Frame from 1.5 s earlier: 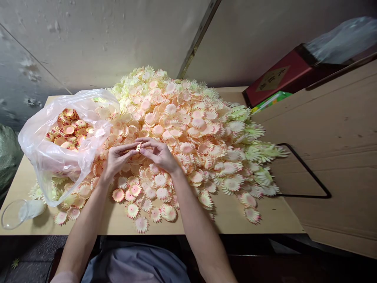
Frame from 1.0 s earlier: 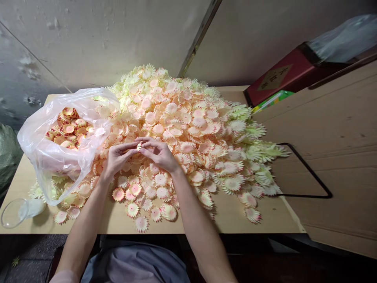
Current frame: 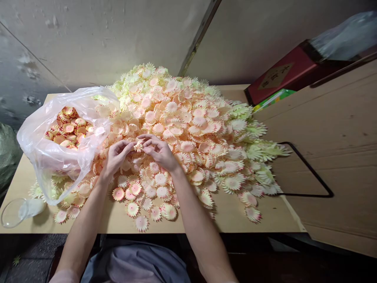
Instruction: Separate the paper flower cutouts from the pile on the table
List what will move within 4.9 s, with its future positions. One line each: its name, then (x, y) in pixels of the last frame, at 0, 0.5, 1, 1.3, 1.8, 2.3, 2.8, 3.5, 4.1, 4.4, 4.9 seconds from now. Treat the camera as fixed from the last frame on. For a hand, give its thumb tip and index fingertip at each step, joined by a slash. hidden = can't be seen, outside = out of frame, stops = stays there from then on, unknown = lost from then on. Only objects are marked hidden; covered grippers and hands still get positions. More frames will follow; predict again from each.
cream pink-tipped paper flower: (138, 146) (143, 147) (146, 143) (141, 145) (140, 146) (140, 146) (141, 146) (139, 147) (134, 144) hidden hidden
pink red-edged paper flower stack: (136, 189) (136, 189) (136, 189) (136, 189) (136, 189) (136, 189) (136, 189) (136, 189) (136, 189) (136, 189) (132, 181)
left hand: (134, 145)/(134, 148) (131, 143)/(131, 146) (128, 141)/(128, 139) (137, 147)/(138, 145) (138, 148)/(139, 147) (138, 149)/(140, 147) (139, 149)/(140, 147) (137, 147)/(138, 148) (130, 141)/(132, 139) (132, 143)/(132, 137) (132, 145)/(132, 141)
right hand: (143, 149)/(142, 151) (149, 151)/(149, 154) (151, 146)/(150, 149) (142, 149)/(140, 149) (140, 151)/(139, 151) (140, 152)/(139, 151) (141, 152)/(139, 152) (141, 152)/(141, 152) (156, 139)/(153, 146) (135, 170)/(137, 170) (135, 177)/(135, 179)

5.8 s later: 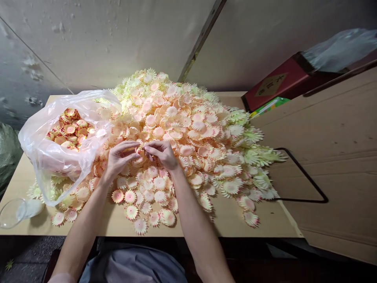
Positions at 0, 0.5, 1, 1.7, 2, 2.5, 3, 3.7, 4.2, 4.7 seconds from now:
left hand: (140, 157)/(139, 146) (142, 158)/(141, 147) (142, 158)/(141, 148) (136, 152)/(135, 145) (135, 150)/(132, 143) (138, 150)/(136, 144) (137, 149)/(135, 144) (140, 155)/(137, 144) (141, 158)/(138, 147) (142, 158)/(141, 150)
right hand: (146, 148)/(144, 150) (142, 155)/(140, 154) (142, 155)/(140, 155) (146, 152)/(148, 154) (147, 158)/(150, 159) (141, 160)/(144, 163) (136, 164)/(141, 167) (146, 146)/(148, 145) (141, 153)/(146, 149) (143, 151)/(148, 149)

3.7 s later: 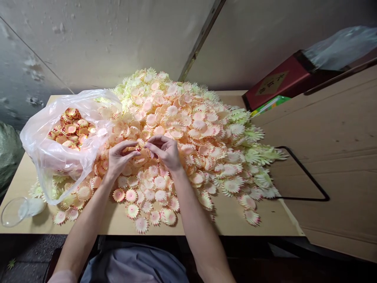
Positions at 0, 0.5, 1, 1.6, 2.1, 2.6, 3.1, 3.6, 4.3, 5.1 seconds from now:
right hand: (146, 145)/(148, 144) (142, 152)/(146, 148) (143, 150)/(148, 148) (143, 150)/(147, 147) (141, 152)/(145, 147) (141, 152)/(146, 148) (141, 151)/(146, 149) (142, 148)/(146, 147) (140, 152)/(145, 149) (143, 151)/(148, 148)

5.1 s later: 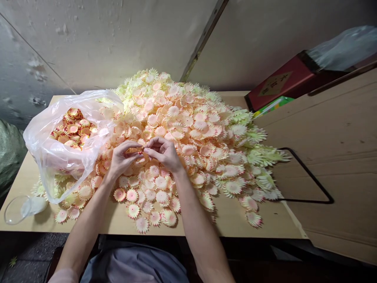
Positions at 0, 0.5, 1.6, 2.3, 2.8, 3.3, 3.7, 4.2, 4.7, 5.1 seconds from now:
peach red-edged paper flower stack: hidden hidden hidden hidden hidden hidden hidden (137, 144) (140, 145) (134, 151)
left hand: (144, 156)/(142, 148) (144, 158)/(143, 148) (142, 153)/(136, 151) (139, 150)/(134, 146) (134, 146)/(128, 144) (128, 143)/(124, 143) (137, 147)/(130, 137) (139, 152)/(134, 142) (137, 150)/(134, 144) (129, 144)/(128, 145)
right hand: (144, 151)/(149, 148) (143, 151)/(150, 148) (145, 146)/(152, 146) (143, 148)/(146, 146) (138, 151)/(142, 148) (134, 165)/(138, 164) (151, 132)/(154, 137) (141, 145)/(140, 148) (142, 146)/(143, 151) (137, 156)/(140, 159)

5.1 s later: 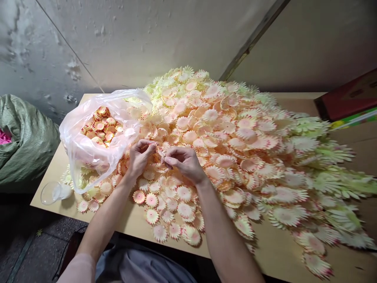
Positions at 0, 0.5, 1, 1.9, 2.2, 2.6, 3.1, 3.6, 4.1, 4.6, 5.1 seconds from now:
peach red-edged paper flower stack: (160, 153) (147, 145) (161, 148) (166, 145) (167, 144) (167, 145) (157, 142) (159, 143) (166, 143) (168, 146) (169, 147)
left hand: (155, 145)/(153, 146) (150, 141)/(150, 143) (162, 149)/(153, 147) (163, 147)/(161, 150) (164, 148)/(163, 150) (166, 148)/(165, 150) (158, 145)/(158, 149) (161, 145)/(160, 143) (164, 150)/(158, 140) (168, 156)/(162, 140) (168, 154)/(167, 143)
right hand: (164, 158)/(165, 162) (199, 140)/(192, 152) (166, 153)/(169, 148) (171, 147)/(179, 146) (173, 146)/(181, 145) (167, 149)/(173, 143) (194, 136)/(201, 139) (183, 140)/(187, 140) (175, 142)/(177, 141) (170, 146)/(171, 143) (168, 149)/(172, 143)

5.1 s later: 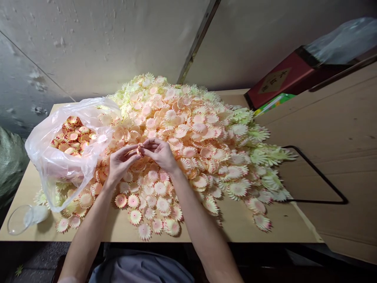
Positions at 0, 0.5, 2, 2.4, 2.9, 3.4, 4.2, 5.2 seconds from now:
left hand: (140, 157)/(138, 146) (140, 158)/(138, 148) (137, 153)/(136, 148) (138, 155)/(137, 154) (135, 153)/(137, 153) (135, 153)/(136, 155) (140, 154)/(139, 154) (141, 154)/(140, 158)
right hand: (139, 152)/(143, 146) (141, 152)/(145, 147) (143, 152)/(151, 149) (142, 152)/(150, 149) (143, 149)/(151, 148) (146, 148)/(152, 148) (143, 153)/(143, 152) (145, 146)/(150, 143)

